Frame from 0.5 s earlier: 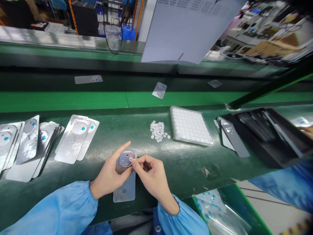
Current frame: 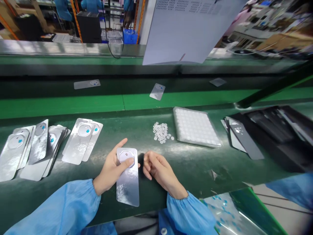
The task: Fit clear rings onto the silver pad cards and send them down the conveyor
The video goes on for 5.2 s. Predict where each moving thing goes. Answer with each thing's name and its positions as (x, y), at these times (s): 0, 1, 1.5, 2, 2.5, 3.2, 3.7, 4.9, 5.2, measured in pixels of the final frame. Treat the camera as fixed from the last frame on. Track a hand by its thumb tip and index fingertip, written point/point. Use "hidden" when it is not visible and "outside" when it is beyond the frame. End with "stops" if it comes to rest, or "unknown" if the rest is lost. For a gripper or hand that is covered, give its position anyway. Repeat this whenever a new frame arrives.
silver pad card: (128, 177) (122, 89) (75, 94) stops
silver pad card: (87, 84) (87, 84) (105, 101) (123, 118) (125, 174) (123, 176) (123, 178) (130, 174) (127, 174)
left hand: (135, 158)/(124, 140) (104, 79)/(95, 76) unknown

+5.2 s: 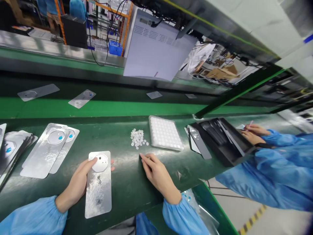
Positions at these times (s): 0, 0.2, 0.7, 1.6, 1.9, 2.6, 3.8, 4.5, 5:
silver pad card: (99, 183) (99, 182) (100, 182) (102, 194) (102, 194) (103, 194) (103, 185) (62, 113) (49, 90)
silver pad card: (82, 99) (82, 99) (82, 99) (82, 99) (82, 99) (82, 99) (82, 99) (82, 99) (90, 130)
left hand: (101, 156)/(109, 158) (101, 156)/(109, 158) (101, 155)/(109, 156) (113, 177)/(116, 171) (112, 176)/(117, 172) (113, 179)/(116, 167) (110, 168)/(104, 150) unknown
right hand: (144, 160)/(138, 155) (142, 211)/(140, 186) (144, 213)/(137, 214) (116, 175)/(117, 183) (113, 174)/(115, 180) (112, 173)/(114, 178) (114, 167)/(114, 172) unknown

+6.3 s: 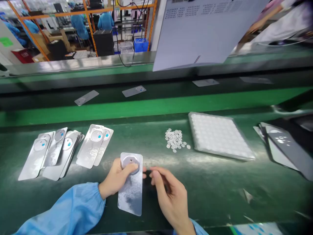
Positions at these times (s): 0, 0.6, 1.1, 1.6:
left hand: (141, 164)/(139, 171) (133, 163)/(140, 167) unknown
right hand: (153, 172)/(147, 171) (143, 170)/(138, 169) (144, 171)/(138, 171) (274, 210)/(264, 209)

